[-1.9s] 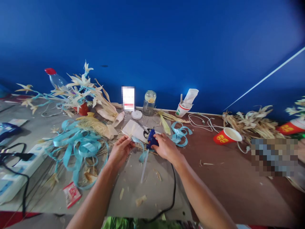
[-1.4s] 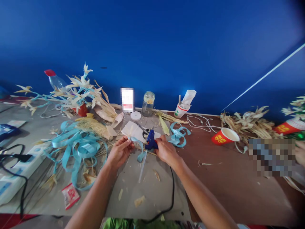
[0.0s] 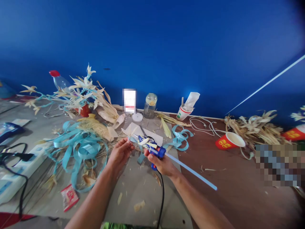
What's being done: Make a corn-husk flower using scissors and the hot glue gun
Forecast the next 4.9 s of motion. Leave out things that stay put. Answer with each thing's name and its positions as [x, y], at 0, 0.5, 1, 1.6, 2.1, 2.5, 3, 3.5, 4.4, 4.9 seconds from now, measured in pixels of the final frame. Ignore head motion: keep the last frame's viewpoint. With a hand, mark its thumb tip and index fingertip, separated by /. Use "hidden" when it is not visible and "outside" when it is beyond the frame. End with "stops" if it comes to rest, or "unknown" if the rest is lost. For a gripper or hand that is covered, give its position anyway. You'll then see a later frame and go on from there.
blue hot glue gun: [153, 149] [150, 152] stops
right hand: [148, 155]/[146, 155] [143, 157]/[145, 159] [141, 158]/[145, 159] [142, 158]/[147, 160] [142, 158]/[148, 161] stops

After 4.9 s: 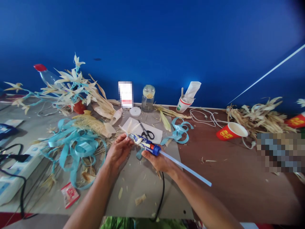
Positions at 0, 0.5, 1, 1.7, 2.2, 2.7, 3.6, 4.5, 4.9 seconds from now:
blue hot glue gun: [148, 146] [147, 148] [148, 147] [148, 147] [150, 148] [156, 135] [155, 134] [146, 148] [144, 147]
corn-husk flower with blue ribbon: [127, 132] [127, 132] [127, 133] [127, 132] [125, 132] [127, 139] [130, 159] [125, 132] [125, 132]
right hand: [141, 152]/[148, 157] [141, 153]/[148, 157] [141, 153]/[149, 157] [141, 153]/[149, 156] [143, 155]/[145, 153] [152, 141]/[155, 138] [155, 141]/[156, 137] [140, 156]/[140, 155] [139, 154]/[141, 155]

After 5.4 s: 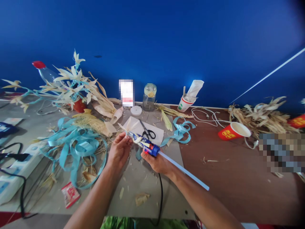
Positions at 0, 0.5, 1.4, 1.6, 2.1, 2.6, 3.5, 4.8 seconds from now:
blue hot glue gun: [148, 146] [147, 146] [147, 147] [147, 146] [157, 134] [157, 133] [159, 137] [159, 137]
corn-husk flower with blue ribbon: [126, 132] [127, 132] [126, 131] [127, 131] [129, 131] [130, 132] [133, 132] [139, 130]
right hand: [142, 153]/[145, 156] [142, 153]/[144, 156] [142, 152]/[145, 156] [142, 152]/[144, 155] [152, 139]/[157, 139] [155, 140]/[161, 136] [134, 138]/[131, 138] [136, 136]/[136, 137]

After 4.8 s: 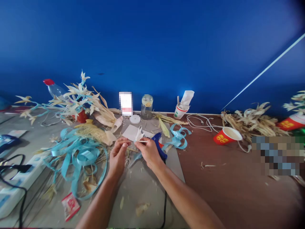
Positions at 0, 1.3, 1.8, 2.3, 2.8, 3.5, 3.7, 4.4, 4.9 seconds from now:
corn-husk flower with blue ribbon: [138, 137] [128, 146] [128, 144] [128, 143] [131, 143] [129, 146] [129, 146] [129, 145] [126, 143]
left hand: [126, 144]/[128, 143] [131, 148]/[131, 145] [131, 147]/[130, 143] [131, 146]/[130, 143] [130, 149]/[130, 145] stops
right hand: [136, 143]/[136, 144] [132, 148]/[132, 148] [133, 147]/[134, 147] [132, 146]/[129, 145] [134, 147]/[132, 149] [132, 149]/[131, 149] [132, 149]/[130, 149] [133, 149]/[130, 148] [130, 148]/[133, 152]

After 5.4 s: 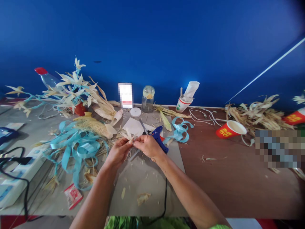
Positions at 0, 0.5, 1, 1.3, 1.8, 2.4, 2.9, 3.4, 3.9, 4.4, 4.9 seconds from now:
right hand: [134, 144]/[133, 146] [134, 144]/[132, 146] [131, 145]/[135, 145] [135, 143]/[133, 144] [132, 144]/[132, 145] [133, 146]/[133, 145] [136, 143]/[133, 142] [136, 139]/[137, 145] [136, 144]/[135, 147] [131, 145]/[128, 147] [130, 146]/[128, 147]

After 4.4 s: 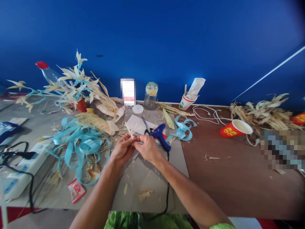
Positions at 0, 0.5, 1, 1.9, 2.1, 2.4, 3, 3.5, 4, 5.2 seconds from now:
right hand: [133, 142]/[131, 144] [133, 143]/[130, 145] [136, 143]/[133, 143] [139, 141]/[137, 142] [138, 141]/[136, 142] [136, 141]/[134, 141] [137, 140]/[137, 140] [141, 132]/[141, 137] [139, 145]/[137, 136] [139, 143]/[141, 145]

